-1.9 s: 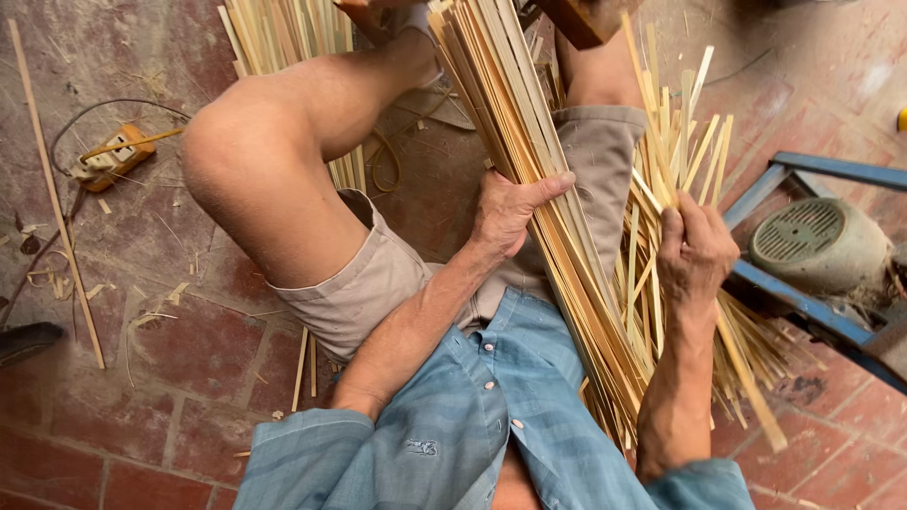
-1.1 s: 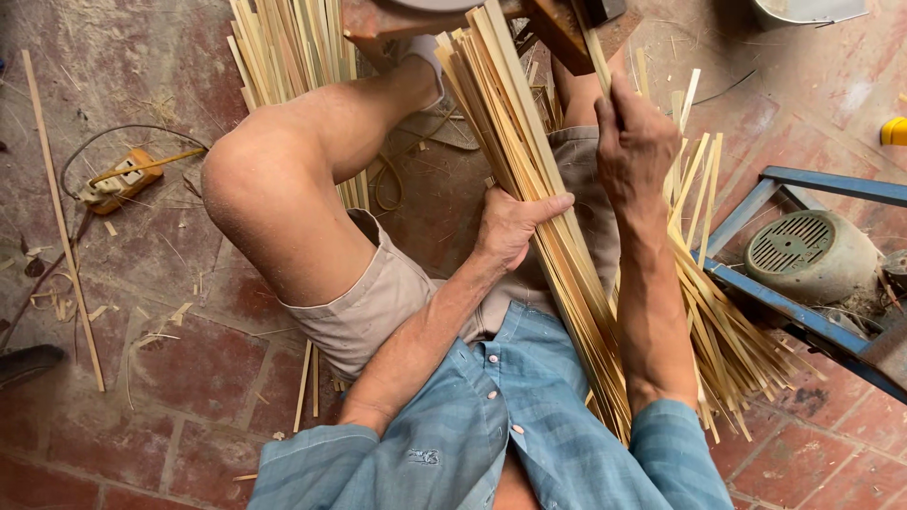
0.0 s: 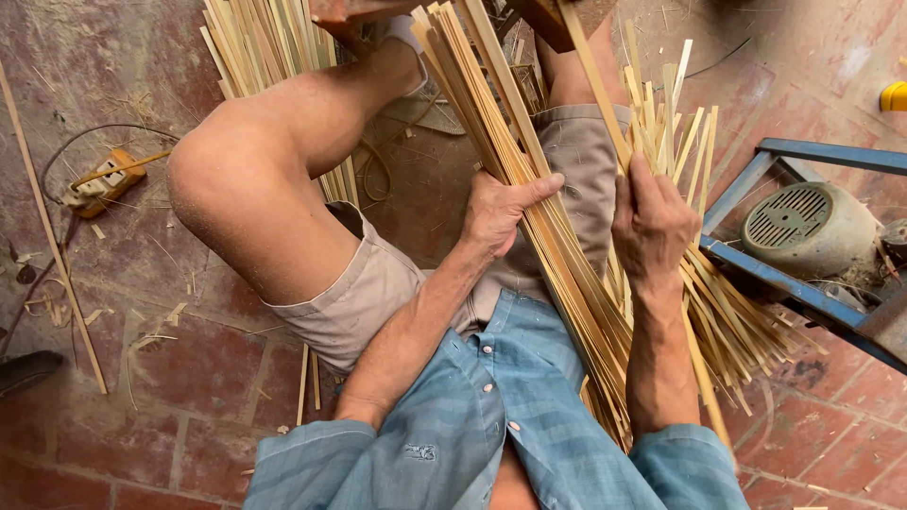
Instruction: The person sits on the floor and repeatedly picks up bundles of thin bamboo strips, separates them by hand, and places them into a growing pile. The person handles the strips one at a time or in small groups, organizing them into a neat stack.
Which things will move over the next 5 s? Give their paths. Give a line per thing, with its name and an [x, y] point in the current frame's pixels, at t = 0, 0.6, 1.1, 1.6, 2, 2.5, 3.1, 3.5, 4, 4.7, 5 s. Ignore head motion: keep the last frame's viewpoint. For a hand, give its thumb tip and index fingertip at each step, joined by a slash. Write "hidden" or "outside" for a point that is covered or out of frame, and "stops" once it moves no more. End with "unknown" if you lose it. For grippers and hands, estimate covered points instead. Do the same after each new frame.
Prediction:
thin bamboo strip: [645, 213] [598, 79] hidden hidden hidden hidden hidden hidden hidden hidden hidden
thin bamboo strip: hidden [537, 161] [567, 204] [636, 198] [586, 58] [648, 234] hidden hidden hidden hidden hidden
thin bamboo strip: hidden hidden hidden hidden hidden [564, 186] [634, 213] [615, 141] [752, 235] stops
thin bamboo strip: hidden hidden hidden hidden hidden hidden hidden hidden [628, 216] [606, 105] [649, 232]
thin bamboo strip: hidden hidden hidden hidden hidden hidden hidden hidden hidden [551, 175] [567, 192]
left hand: [552, 179]/[542, 164] [548, 175]/[535, 167] [562, 191]/[552, 176] stops
right hand: [623, 176]/[635, 155] [588, 86]/[592, 79] [572, 212]/[574, 200] [619, 176]/[627, 155] [577, 53]/[583, 54] [603, 226]/[623, 204] [609, 98]/[605, 70] [621, 118]/[613, 114] [606, 198]/[616, 174] [591, 104]/[603, 119] [603, 234]/[634, 204]

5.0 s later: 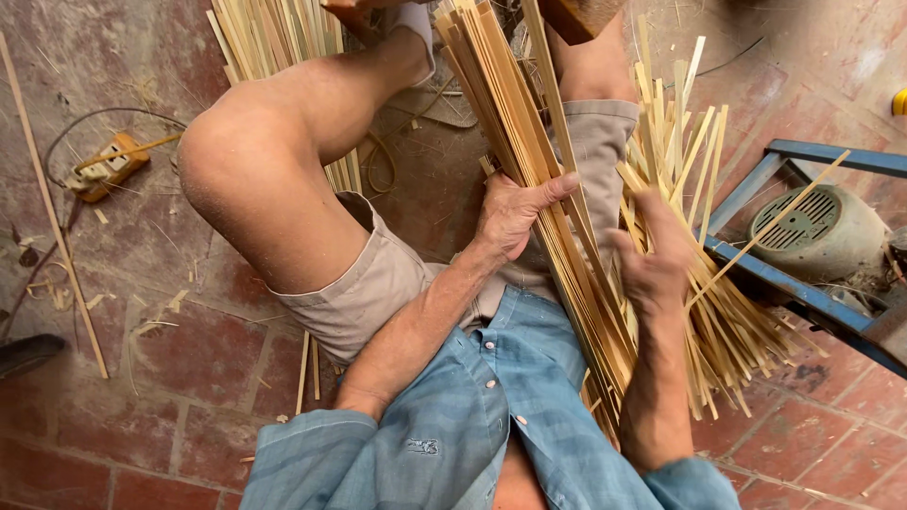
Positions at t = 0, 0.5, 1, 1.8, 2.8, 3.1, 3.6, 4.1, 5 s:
bundle of bamboo strips: [548, 213] [545, 214] [547, 203] [546, 217] [544, 203] [543, 213] [534, 196] [534, 215] [541, 205]
thin bamboo strip: [574, 184] [643, 197] [609, 65] hidden hidden hidden hidden hidden hidden
thin bamboo strip: hidden hidden hidden hidden [569, 175] [614, 185] [607, 56] [661, 204] hidden
left hand: [568, 182]/[560, 168] [565, 181]/[561, 170] [568, 177]/[561, 172] [563, 178]/[555, 163] [565, 176]/[561, 168] [557, 170]/[555, 174] [531, 152]/[538, 157] [554, 180]/[548, 174] [558, 178]/[553, 174]
right hand: [609, 228]/[641, 198] [621, 159]/[634, 136] [602, 65]/[609, 76] [625, 177]/[624, 163] [617, 224]/[644, 198] [617, 183]/[610, 183] [607, 51]/[598, 66] [656, 160]/[649, 182] [592, 55]/[598, 61]

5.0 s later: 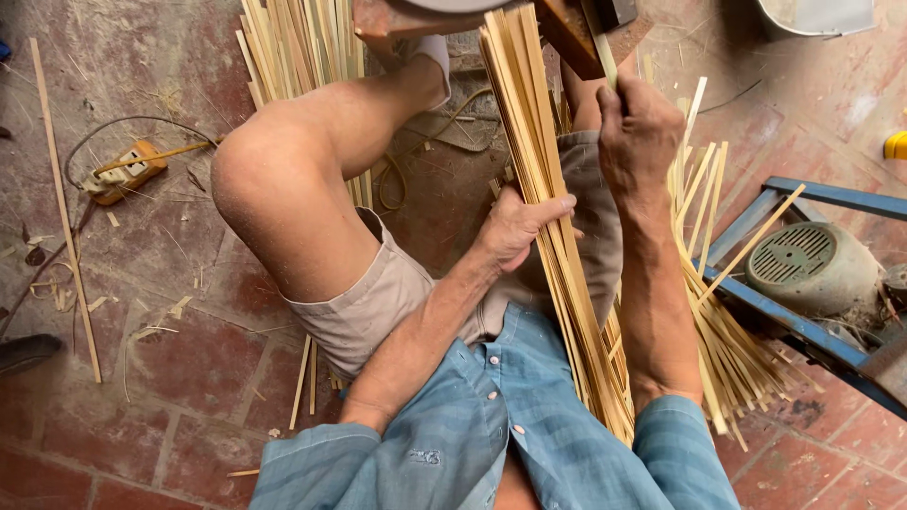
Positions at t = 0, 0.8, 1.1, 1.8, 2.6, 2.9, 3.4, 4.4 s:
thin bamboo strip: hidden [625, 210] [652, 234] [678, 257] hidden hidden hidden hidden
thin bamboo strip: hidden hidden hidden hidden [631, 134] [610, 86] hidden hidden
right hand: [606, 88]/[612, 93] [618, 225]/[613, 221] [623, 130]/[611, 136] [672, 243]/[685, 228] [614, 108]/[621, 109] [598, 81]/[608, 84] [599, 229]/[604, 214] [634, 161]/[644, 159]

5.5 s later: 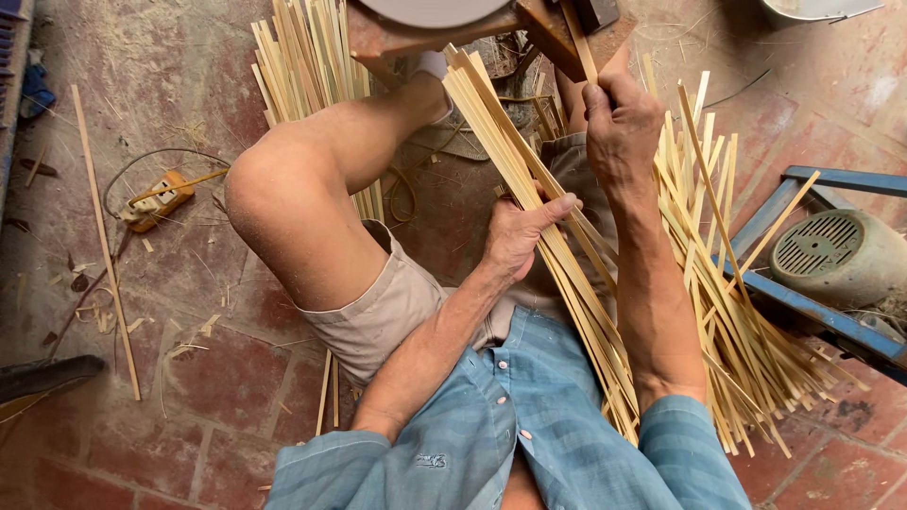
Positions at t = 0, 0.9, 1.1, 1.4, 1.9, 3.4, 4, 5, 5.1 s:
bundle of bamboo strips: [554, 238] [555, 248] [555, 243] [558, 232] [554, 231] [537, 223] stops
thin bamboo strip: hidden [630, 186] [654, 244] [599, 69] [595, 64] hidden hidden hidden hidden
thin bamboo strip: hidden hidden hidden hidden hidden hidden [557, 178] [597, 83] [604, 104]
right hand: [591, 85]/[589, 90] [620, 180]/[631, 167] [616, 171]/[627, 157] [593, 69]/[616, 50] [585, 71]/[608, 50] [608, 112]/[598, 106] [660, 216]/[669, 204] [573, 74]/[595, 91] [583, 94]/[598, 116]

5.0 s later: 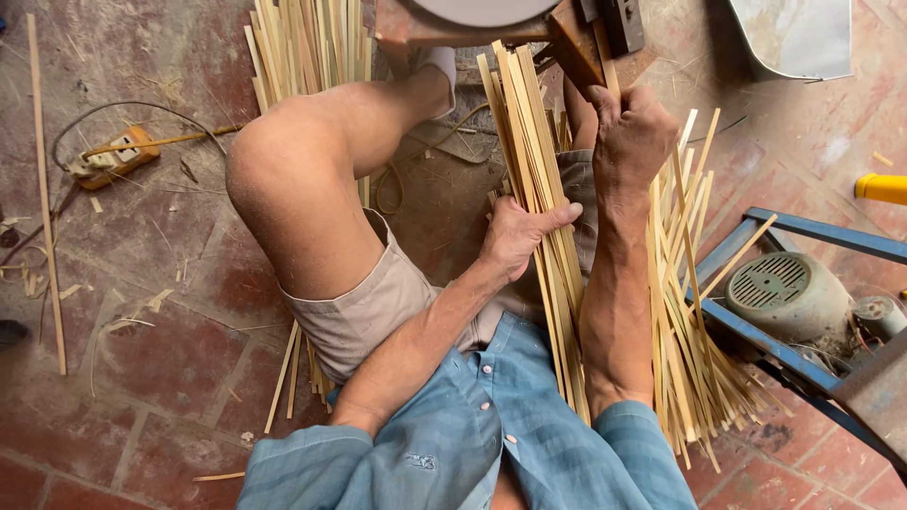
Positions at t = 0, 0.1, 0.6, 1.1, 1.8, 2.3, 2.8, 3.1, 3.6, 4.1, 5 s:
bundle of bamboo strips: [548, 234] [548, 230] [553, 247] [557, 241] [559, 244] [556, 248] [555, 241] [554, 244] [553, 251] [565, 247] [559, 253]
thin bamboo strip: [616, 99] [621, 121] hidden hidden hidden hidden hidden hidden hidden hidden hidden
thin bamboo strip: hidden hidden [604, 225] [654, 248] hidden hidden hidden hidden hidden hidden hidden
thin bamboo strip: hidden hidden hidden hidden [585, 226] [649, 254] [624, 119] [635, 173] hidden hidden hidden
thin bamboo strip: hidden hidden hidden hidden hidden hidden hidden hidden [610, 222] [618, 120] hidden
left hand: [572, 207]/[565, 204] [573, 206]/[566, 205] [575, 204]/[570, 205] [573, 224]/[573, 208] [584, 219]/[577, 213] [575, 210]/[567, 212] [575, 213]/[563, 205] [576, 212]/[565, 206] [578, 211]/[571, 219] [583, 235]/[582, 220] [578, 217]/[572, 218]
right hand: [595, 87]/[613, 107] [603, 108]/[613, 132] [600, 239]/[604, 226] [608, 112]/[619, 121] [596, 253]/[611, 236] [626, 214]/[639, 200] [612, 110]/[616, 114] [619, 144]/[622, 155] [602, 236]/[609, 218] [607, 106]/[615, 107] [632, 237]/[647, 221]

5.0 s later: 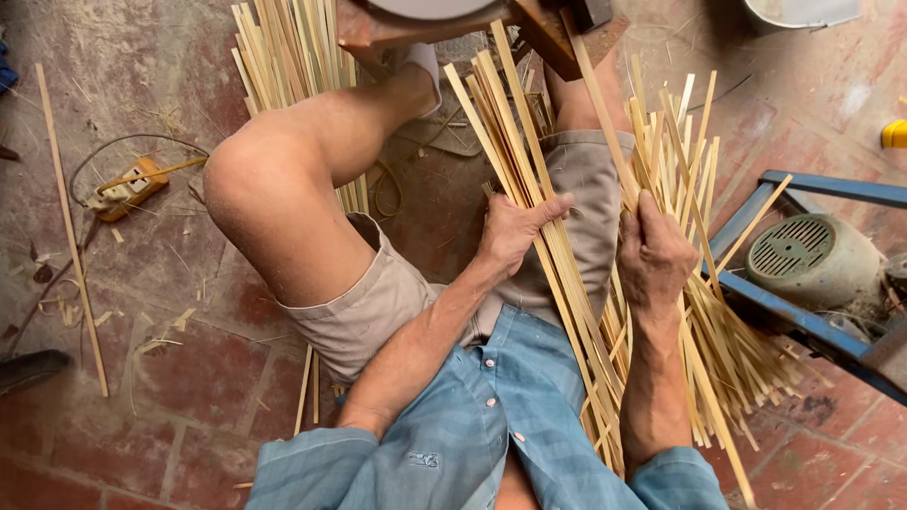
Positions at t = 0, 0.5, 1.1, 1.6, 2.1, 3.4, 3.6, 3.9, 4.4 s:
bundle of bamboo strips: [550, 238] [552, 227] [547, 228] [554, 228] [550, 226] [548, 221] [549, 218] [552, 226] [551, 226]
thin bamboo strip: [656, 255] [593, 97] hidden hidden hidden hidden hidden hidden hidden
thin bamboo strip: hidden hidden [584, 204] [640, 219] [646, 221] hidden hidden hidden hidden
thin bamboo strip: hidden hidden hidden hidden hidden [596, 94] [597, 87] [680, 256] hidden
right hand: [625, 214]/[639, 196] [580, 90]/[590, 95] [585, 222]/[589, 201] [600, 125]/[608, 100] [614, 158]/[628, 141] [584, 88]/[590, 100] [589, 79]/[591, 98] [647, 223]/[674, 208] [600, 228]/[597, 222]

